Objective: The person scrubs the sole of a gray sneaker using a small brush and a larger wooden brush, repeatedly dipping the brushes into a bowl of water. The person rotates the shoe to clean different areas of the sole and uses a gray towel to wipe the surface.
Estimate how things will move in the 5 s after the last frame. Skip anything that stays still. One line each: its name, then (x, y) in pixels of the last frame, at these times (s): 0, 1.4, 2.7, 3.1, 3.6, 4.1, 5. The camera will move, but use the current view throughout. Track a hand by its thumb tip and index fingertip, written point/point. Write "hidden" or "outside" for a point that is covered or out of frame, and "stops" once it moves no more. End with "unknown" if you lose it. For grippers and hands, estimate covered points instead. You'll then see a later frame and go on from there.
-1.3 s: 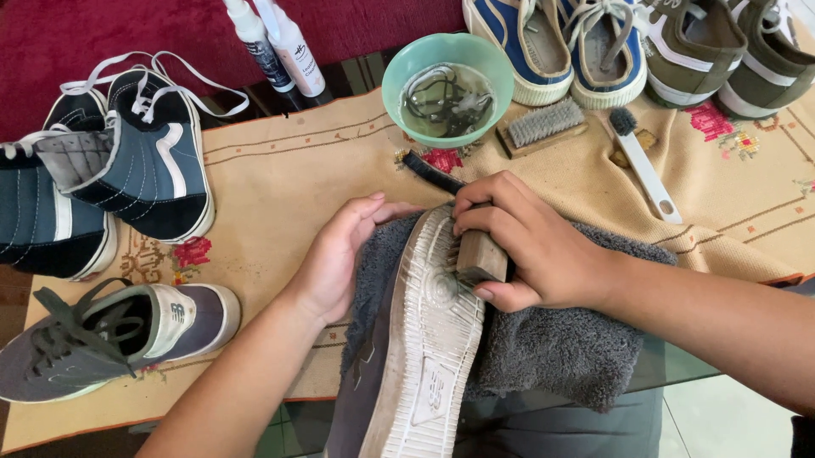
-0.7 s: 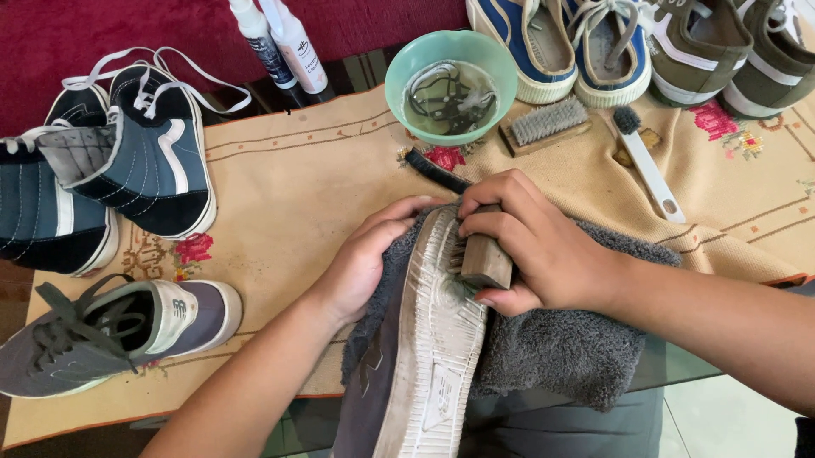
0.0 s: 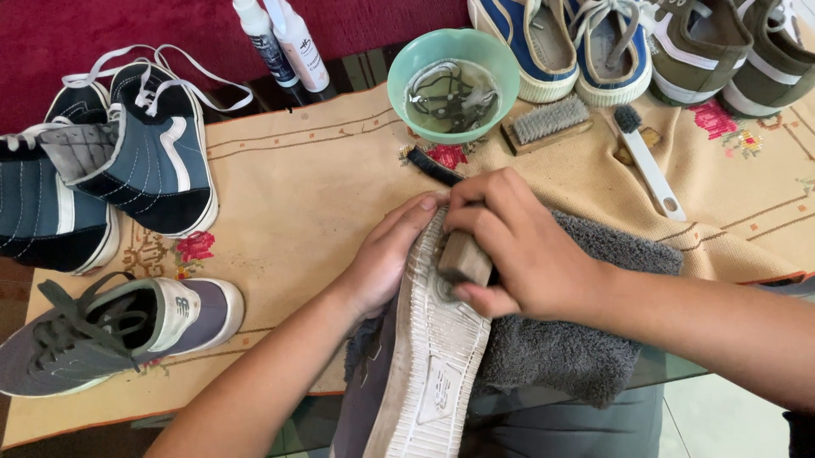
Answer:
gray sneaker with white sole: (423, 343) (429, 330) (433, 339) stops
wooden block scrub brush: (466, 252) (489, 221) (481, 226) (471, 290) (488, 188) (475, 284) (463, 275)
left hand: (430, 203)/(453, 198) (457, 322)/(450, 181) (470, 325)/(456, 188) (466, 343)/(451, 189) (472, 326)/(454, 189) (471, 340)/(450, 189) (463, 336)/(451, 189)
right hand: (451, 288)/(447, 223) (480, 254)/(479, 191) (470, 253)/(464, 198) (476, 337)/(448, 277) (470, 203)/(470, 168) (474, 320)/(452, 273) (458, 325)/(439, 263)

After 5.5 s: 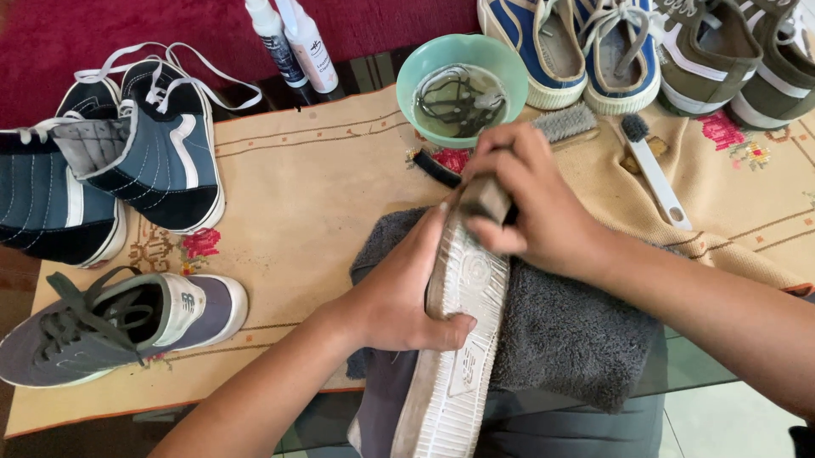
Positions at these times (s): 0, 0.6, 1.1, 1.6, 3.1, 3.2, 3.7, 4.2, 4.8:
gray sneaker with white sole: (438, 338) (439, 340) (439, 336) (436, 338) (437, 341) (440, 340) (445, 336) (439, 336) (407, 327)
wooden block scrub brush: (485, 198) (471, 276) (497, 191) (480, 252) (475, 260) (486, 235) (498, 191) (483, 262) (486, 248)
left hand: (477, 324)/(463, 195) (467, 337)/(462, 203) (475, 318)/(451, 193) (473, 324)/(461, 196) (475, 321)/(459, 200) (479, 321)/(460, 195) (480, 317)/(455, 197) (472, 319)/(456, 195) (436, 304)/(439, 180)
right hand: (466, 221)/(466, 174) (460, 320)/(448, 268) (477, 209)/(479, 172) (463, 291)/(458, 236) (458, 297)/(447, 256) (471, 277)/(458, 233) (479, 204)/(477, 173) (468, 295)/(460, 256) (470, 295)/(459, 237)

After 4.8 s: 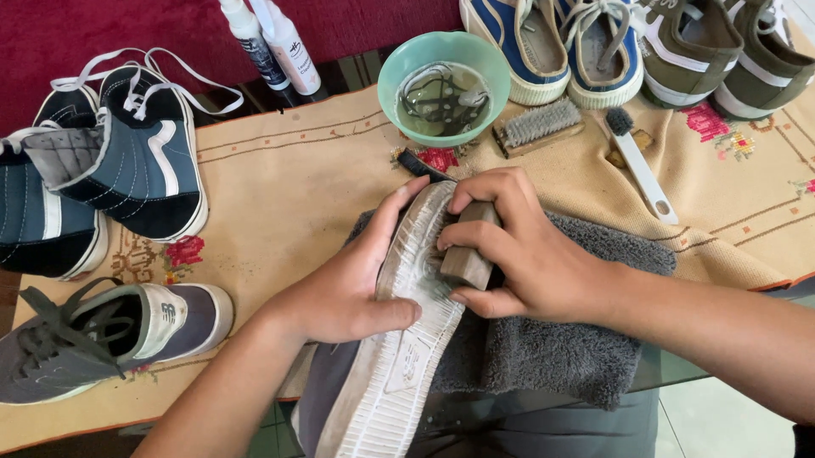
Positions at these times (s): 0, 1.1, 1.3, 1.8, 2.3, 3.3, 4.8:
gray sneaker with white sole: (392, 331) (384, 330) (384, 333) (383, 335) (387, 335) (383, 330) (368, 320)
wooden block scrub brush: (469, 248) (483, 213) (466, 218) (456, 299) (472, 211) (473, 221) (469, 282)
left hand: (421, 307)/(421, 180) (411, 299)/(429, 179) (414, 299)/(433, 182) (417, 304)/(432, 185) (414, 296)/(427, 182) (407, 292)/(430, 176) (381, 271)/(426, 178)
right hand: (454, 296)/(442, 238) (477, 236)/(463, 202) (453, 236)/(453, 194) (448, 332)/(430, 288) (458, 229)/(459, 189) (454, 244)/(457, 195) (459, 320)/(444, 273)

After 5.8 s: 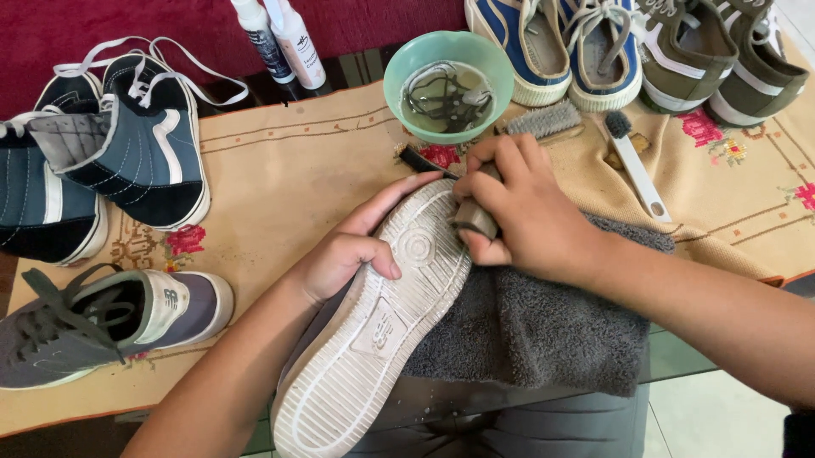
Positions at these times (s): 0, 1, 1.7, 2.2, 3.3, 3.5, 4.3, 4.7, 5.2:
gray sneaker with white sole: (377, 318) (378, 320) (377, 322) (386, 325) (389, 327) (394, 331) (391, 328) (391, 329) (384, 330)
wooden block scrub brush: (476, 211) (481, 215) (467, 286) (475, 197) (475, 210) (484, 127) (436, 92) (444, 39) (447, 222)
left hand: (389, 270)/(438, 175) (391, 273)/(435, 175) (394, 277)/(434, 187) (405, 279)/(444, 189) (420, 285)/(446, 190) (422, 291)/(452, 194) (419, 286)/(447, 194) (419, 286)/(447, 192) (416, 288)/(436, 186)
right hand: (460, 236)/(459, 190) (462, 239)/(464, 194) (463, 326)/(437, 281) (457, 220)/(454, 172) (454, 230)/(459, 186) (472, 163)/(474, 99) (431, 107)/(428, 65) (443, 61)/(428, 25) (468, 252)/(433, 188)

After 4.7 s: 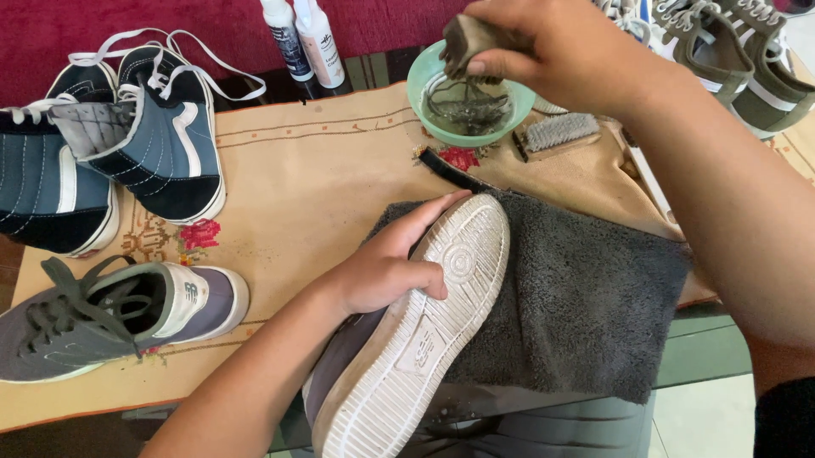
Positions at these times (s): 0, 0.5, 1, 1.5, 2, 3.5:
wooden block scrub brush: (474, 45) (482, 225) (455, 286) (479, 220) (458, 277) (480, 220)
left hand: (441, 289)/(468, 196) (439, 291)/(461, 189) (455, 323)/(464, 191) (461, 307)/(468, 193) (454, 325)/(462, 193) (470, 311)/(474, 195)
right hand: (472, 66)/(458, 31) (504, 255)/(467, 190) (447, 332)/(433, 269) (460, 237)/(462, 188) (452, 308)/(436, 268) (467, 236)/(464, 191)

